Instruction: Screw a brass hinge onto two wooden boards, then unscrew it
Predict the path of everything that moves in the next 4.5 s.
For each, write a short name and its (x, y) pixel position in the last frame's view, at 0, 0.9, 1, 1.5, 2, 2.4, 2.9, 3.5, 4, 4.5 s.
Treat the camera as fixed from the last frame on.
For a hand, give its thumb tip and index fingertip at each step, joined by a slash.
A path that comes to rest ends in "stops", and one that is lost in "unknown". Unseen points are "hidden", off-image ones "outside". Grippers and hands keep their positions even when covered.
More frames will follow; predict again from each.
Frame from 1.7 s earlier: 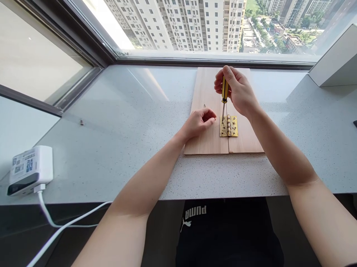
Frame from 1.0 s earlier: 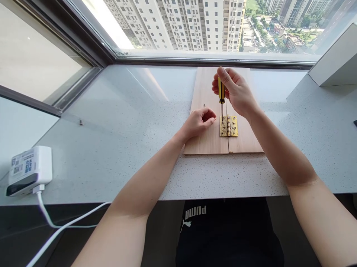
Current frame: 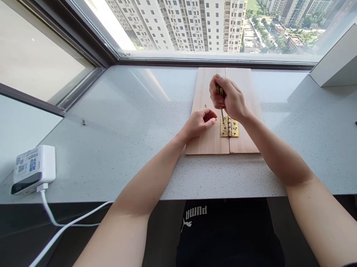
yellow and black screwdriver: (221, 102) (221, 100) (223, 102) (228, 99) (227, 99) (225, 102) (227, 101) stops
right hand: (219, 56)/(214, 90) (213, 81)/(206, 87) (214, 81)/(206, 86) (212, 76)/(225, 91) (221, 87)/(222, 88) (212, 89)/(223, 94) (217, 87)/(225, 95) (221, 89)/(228, 94) (219, 90)/(223, 96) (222, 91)/(224, 92)

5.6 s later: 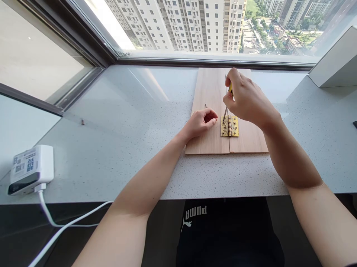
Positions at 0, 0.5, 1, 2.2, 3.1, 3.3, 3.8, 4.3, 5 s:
yellow and black screwdriver: (229, 99) (229, 97) (228, 96) (223, 100) (222, 85) (227, 83) (226, 93) (227, 96) (225, 98)
small metal screw: (223, 122) (223, 122) (223, 121) (223, 121) (219, 117) (209, 108) (206, 108) stops
left hand: (217, 122)/(216, 120) (217, 122)/(217, 121) (222, 125)/(223, 123) (221, 122)/(222, 124) (219, 117)/(218, 118) (209, 110)/(210, 111) (203, 111)/(207, 110) (204, 113)/(207, 112) (203, 110)/(205, 109)
right hand: (227, 92)/(224, 90) (228, 97)/(222, 90) (228, 97)/(223, 92) (227, 102)/(220, 98) (217, 82)/(217, 75) (224, 83)/(224, 76) (227, 90)/(222, 88) (222, 91)/(222, 91) (221, 97)/(223, 90)

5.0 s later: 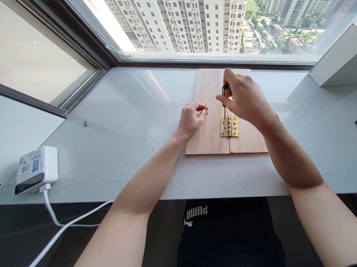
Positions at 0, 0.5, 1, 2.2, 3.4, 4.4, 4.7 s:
left hand: (203, 110)/(206, 110) (192, 107)/(193, 107) stops
right hand: (221, 98)/(223, 90) (224, 97)/(222, 94) (209, 80)/(214, 95) (216, 89)/(218, 97) (220, 94)/(218, 95) (222, 102)/(215, 98) (221, 94)/(224, 92)

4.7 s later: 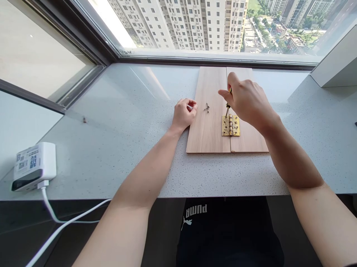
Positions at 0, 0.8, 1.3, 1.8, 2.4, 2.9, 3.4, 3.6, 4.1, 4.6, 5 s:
right hand: (223, 93)/(225, 91) (226, 94)/(220, 90) (222, 88)/(224, 89) (224, 89)/(224, 92) (224, 91)/(222, 92) (225, 94)/(220, 91) (226, 92)/(224, 89) (225, 97)/(221, 92) (230, 95)/(224, 92) (230, 92)/(225, 91) (226, 91)/(223, 92)

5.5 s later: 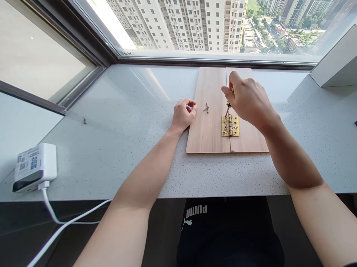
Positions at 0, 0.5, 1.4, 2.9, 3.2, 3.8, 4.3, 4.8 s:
left hand: (195, 107)/(195, 107) (195, 107)/(195, 107) (195, 107)/(195, 107) (195, 107)/(195, 106) (195, 106)/(195, 107) (195, 107)/(195, 107) (195, 105)/(196, 105) (220, 123)/(226, 108)
right hand: (225, 89)/(225, 91) (223, 91)/(225, 90) (228, 98)/(222, 93) (227, 95)/(223, 92) (225, 93)/(227, 92) (227, 98)/(226, 94) (226, 97)/(224, 93) (230, 100)/(222, 91)

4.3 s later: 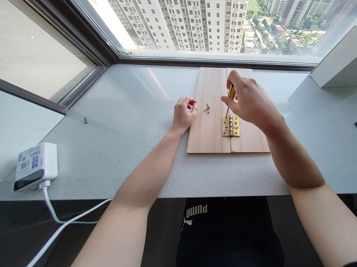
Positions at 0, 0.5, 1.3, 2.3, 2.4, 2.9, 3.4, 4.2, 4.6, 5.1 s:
yellow and black screwdriver: (231, 96) (228, 95) (227, 95) (230, 96) (230, 96) (233, 93) (233, 95) (225, 98) (224, 93) (228, 78)
small metal screw: (226, 116) (227, 117) (225, 116) (226, 117) (226, 117) (226, 117) (227, 117) (226, 117) (222, 116) (203, 106)
left hand: (195, 105)/(196, 105) (220, 124)/(226, 108) (221, 118)/(224, 109) (223, 122)/(227, 112) (224, 122)/(228, 111) (223, 123)/(228, 113) (223, 122)/(226, 113) (226, 124)/(228, 114) (224, 119)/(223, 110) (203, 106)/(203, 103)
right hand: (226, 98)/(225, 93) (231, 100)/(222, 91) (225, 102)/(226, 94) (227, 91)/(226, 93) (230, 93)/(226, 93) (232, 91)/(228, 89) (229, 92)/(229, 91) (225, 101)/(220, 97) (222, 97)/(223, 95) (218, 79)/(228, 77)

